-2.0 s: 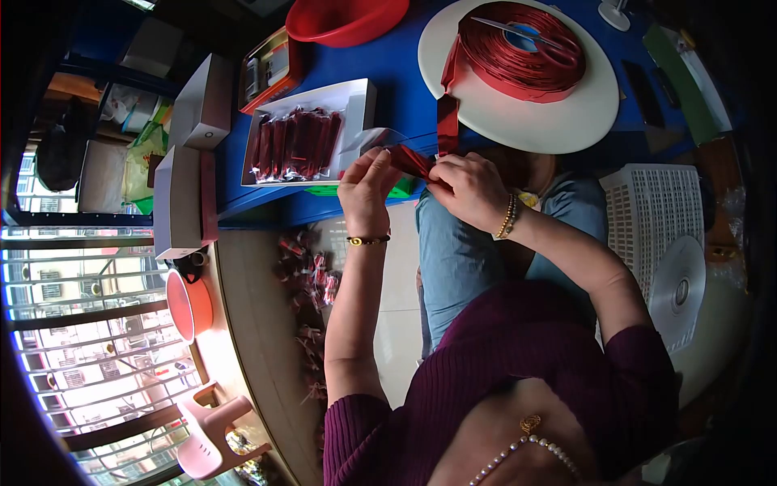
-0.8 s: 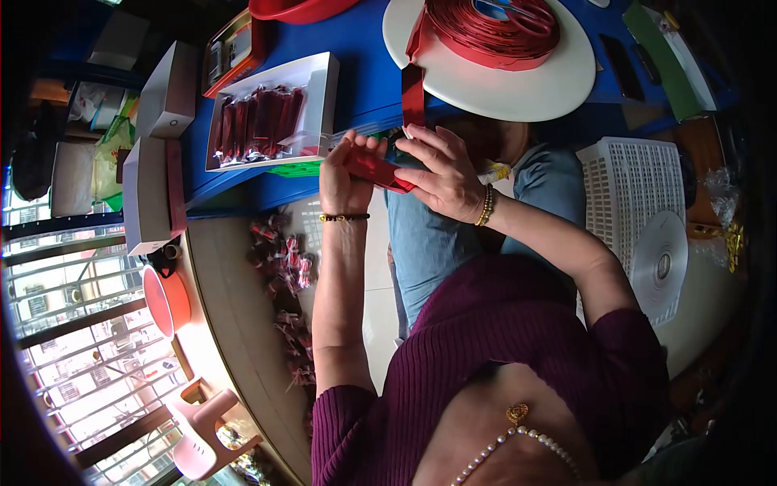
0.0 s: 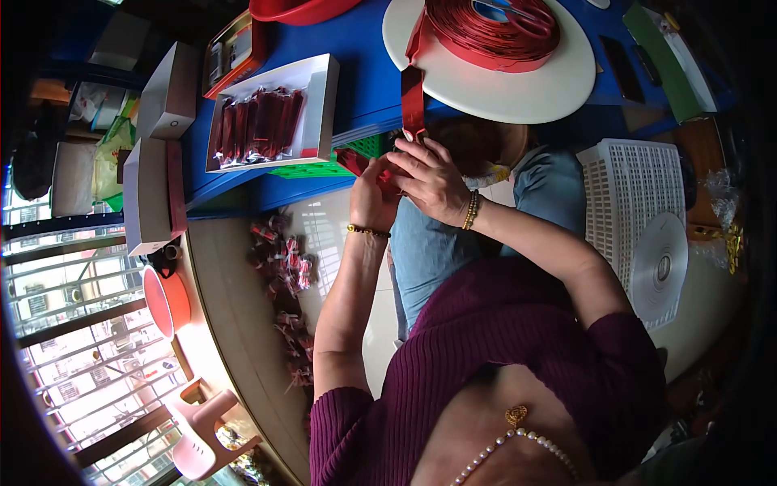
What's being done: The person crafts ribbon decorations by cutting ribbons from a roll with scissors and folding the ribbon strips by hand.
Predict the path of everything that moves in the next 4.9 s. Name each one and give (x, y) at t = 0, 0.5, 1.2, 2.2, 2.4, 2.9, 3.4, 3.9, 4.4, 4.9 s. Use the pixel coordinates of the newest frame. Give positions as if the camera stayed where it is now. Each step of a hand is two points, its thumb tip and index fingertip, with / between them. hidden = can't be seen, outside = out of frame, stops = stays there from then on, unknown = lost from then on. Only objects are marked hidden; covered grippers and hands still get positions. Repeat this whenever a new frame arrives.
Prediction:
folded red ribbon bow: (368, 169) (370, 190) (394, 200) (395, 191) (399, 191) (392, 191) stops
left hand: (371, 158)/(392, 153) (366, 173)/(389, 167) (404, 225)/(409, 226) (401, 214)/(404, 220) (405, 218)/(407, 226) (405, 232)/(413, 218) (401, 252)/(411, 225) stops
right hand: (407, 188)/(397, 180) (433, 201)/(432, 192) (415, 223)/(421, 214) (429, 195)/(435, 192) (463, 154)/(467, 152) (452, 193)/(440, 188) (434, 226)/(424, 221) (468, 143)/(469, 132) (466, 141)/(463, 132) (474, 154)/(472, 143)

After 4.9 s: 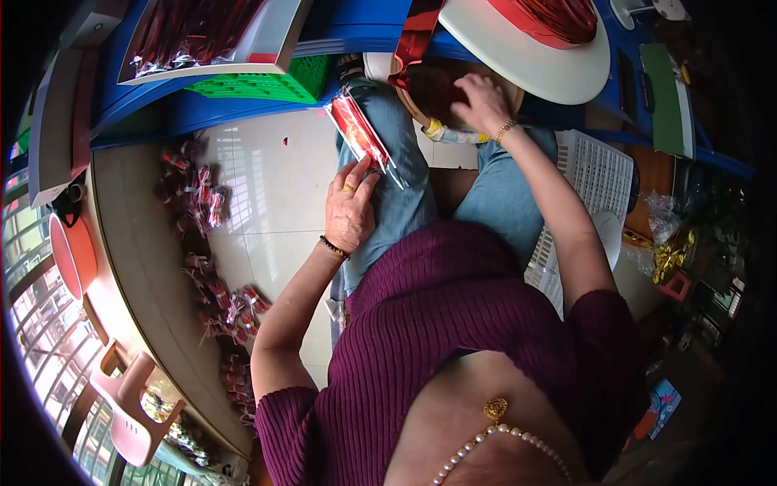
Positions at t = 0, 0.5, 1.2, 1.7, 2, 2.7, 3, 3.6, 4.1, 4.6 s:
folded red ribbon bow: (358, 131) (359, 132) (358, 132) (357, 143) (354, 146) (347, 144) (312, 139) outside stops
left hand: (360, 201)/(376, 174) (359, 202)/(376, 174) (358, 201)/(371, 181) (374, 186)/(370, 187) (367, 188)/(368, 189) (367, 176)/(357, 187) (326, 167)/(320, 166) (263, 40)/(246, 17) (346, 47)/(331, 30) outside
right hand: (458, 105)/(458, 93) (447, 114)/(442, 101) (398, 172)/(391, 169) (391, 172)/(393, 170) (382, 175)/(393, 174) (377, 173)/(394, 170) (397, 120)/(409, 115) (650, 308)/(642, 275) unknown

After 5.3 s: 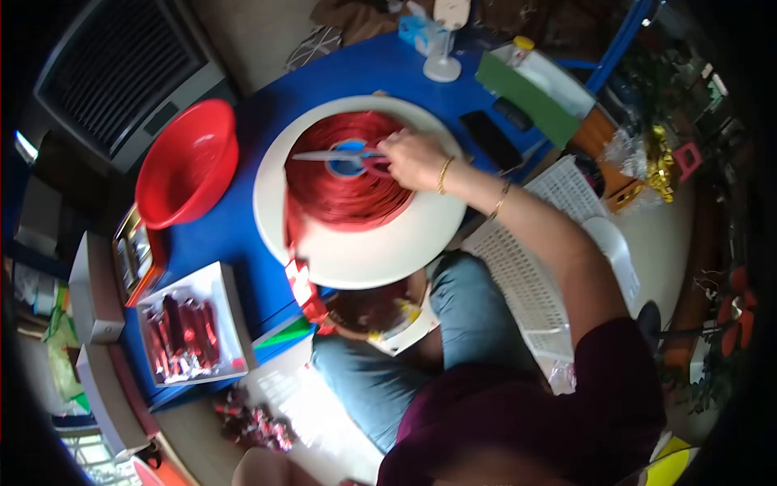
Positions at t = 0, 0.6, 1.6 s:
red-handled scissors: (350, 157) (473, 131) hidden
red ribbon strip trailing from the roll: (303, 289) (289, 271) (281, 325)
left hand: (170, 340)/(127, 301) (280, 233)/(276, 238) (281, 375)/(276, 386)
right hand: (397, 164)/(391, 154) (456, 221)/(460, 197) (702, 333)/(702, 325)

